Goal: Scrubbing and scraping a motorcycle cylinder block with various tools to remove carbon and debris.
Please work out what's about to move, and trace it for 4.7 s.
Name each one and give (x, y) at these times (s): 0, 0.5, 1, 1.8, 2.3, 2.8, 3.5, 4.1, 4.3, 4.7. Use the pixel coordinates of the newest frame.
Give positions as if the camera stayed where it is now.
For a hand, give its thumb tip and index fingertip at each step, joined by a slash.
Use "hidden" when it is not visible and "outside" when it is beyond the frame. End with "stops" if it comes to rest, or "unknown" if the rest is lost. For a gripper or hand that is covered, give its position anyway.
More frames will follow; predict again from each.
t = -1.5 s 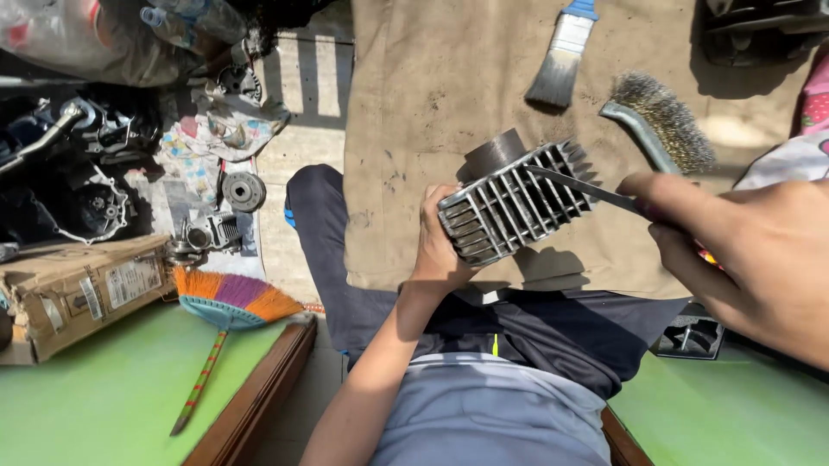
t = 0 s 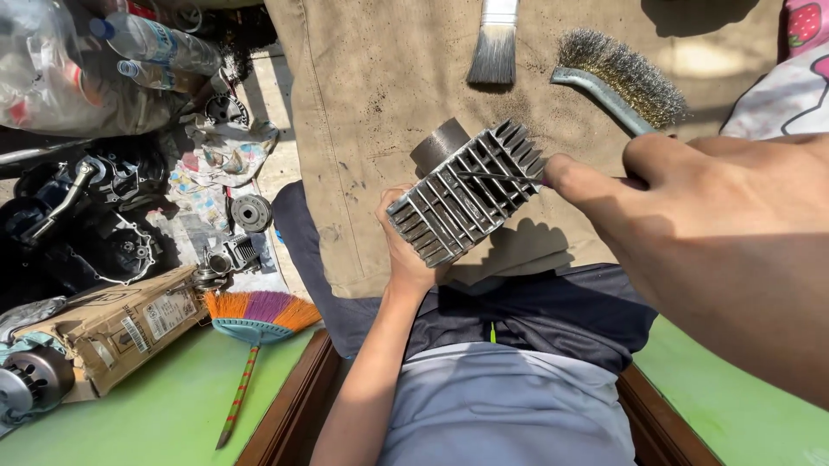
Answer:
finned metal cylinder block: (462, 192) (467, 193) (447, 202) (413, 207) (459, 197) (460, 198) (462, 195) (456, 198) (467, 192) (468, 181)
pink-handled scraper blade: hidden (527, 229) (475, 190) (509, 191) (532, 191) (527, 208) (536, 208) (512, 179) (511, 221) (549, 172)

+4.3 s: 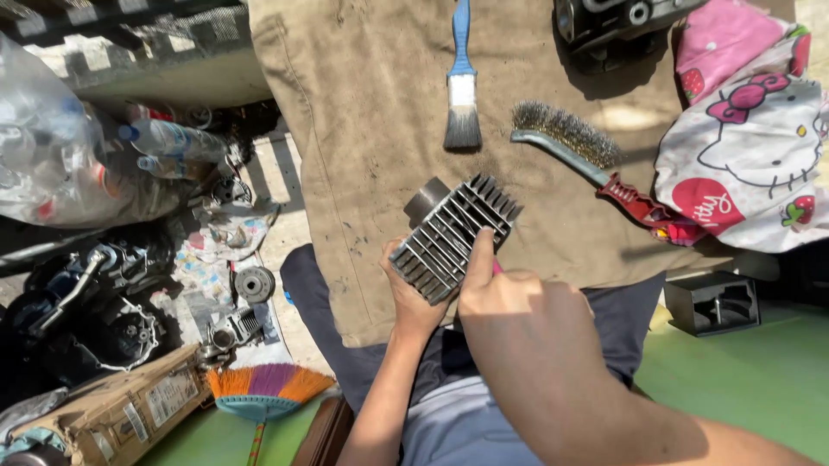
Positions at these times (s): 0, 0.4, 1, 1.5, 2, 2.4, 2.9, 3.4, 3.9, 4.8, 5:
finned metal cylinder block: (452, 237) (451, 227) (440, 236) (439, 233) (434, 248) (448, 248) (454, 249) (460, 245) (453, 234) (443, 243) (435, 241)
pink-handled scraper blade: (490, 252) (515, 209) (479, 198) (490, 244) (512, 241) (531, 238) (515, 239) (486, 249) hidden hidden hidden
left hand: (462, 268)/(409, 242) (470, 270)/(405, 232) (464, 271)/(399, 242) (461, 273)/(399, 239) (464, 269)/(402, 232) (442, 283)/(398, 252) (444, 279)/(407, 252) (454, 275)/(410, 244) (464, 282)/(411, 250) (459, 280)/(403, 247) (452, 281)/(402, 247)
right hand: (498, 295)/(496, 226) (545, 217)/(510, 199) (514, 205)/(504, 193) (498, 281)/(487, 223) (482, 212)/(480, 207) (625, 282)/(559, 231) (605, 270)/(517, 206) (561, 282)/(511, 216) (477, 279)/(485, 294) (506, 279)/(518, 272) (483, 269)/(493, 281)

